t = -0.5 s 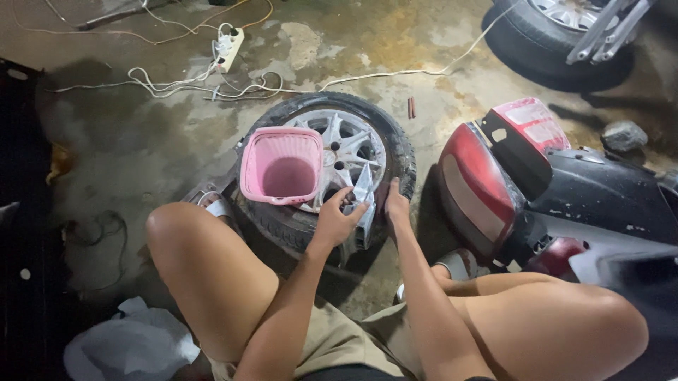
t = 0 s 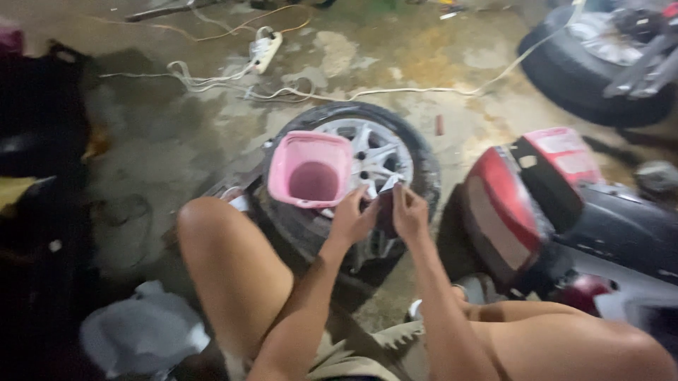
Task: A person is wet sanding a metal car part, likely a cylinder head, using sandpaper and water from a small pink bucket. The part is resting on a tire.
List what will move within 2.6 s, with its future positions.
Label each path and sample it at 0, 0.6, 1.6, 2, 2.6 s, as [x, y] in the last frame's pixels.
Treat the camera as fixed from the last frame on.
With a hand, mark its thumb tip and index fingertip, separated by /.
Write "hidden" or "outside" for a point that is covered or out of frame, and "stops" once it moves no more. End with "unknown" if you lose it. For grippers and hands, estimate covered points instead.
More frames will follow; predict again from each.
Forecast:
silver metal car part: [377, 220] [409, 217] [405, 156] [415, 169] [419, 193]
dark sandpaper sheet: [388, 210] [425, 155] [430, 113] [423, 148] [439, 171]
left hand: [382, 199]/[371, 187] [404, 230]/[394, 209] [406, 160]/[395, 155] [395, 150]/[399, 160] [347, 125]/[346, 141]
right hand: [397, 181]/[395, 204] [421, 128]/[429, 150] [422, 95]/[437, 110] [412, 142]/[423, 144] [418, 156]/[421, 156]

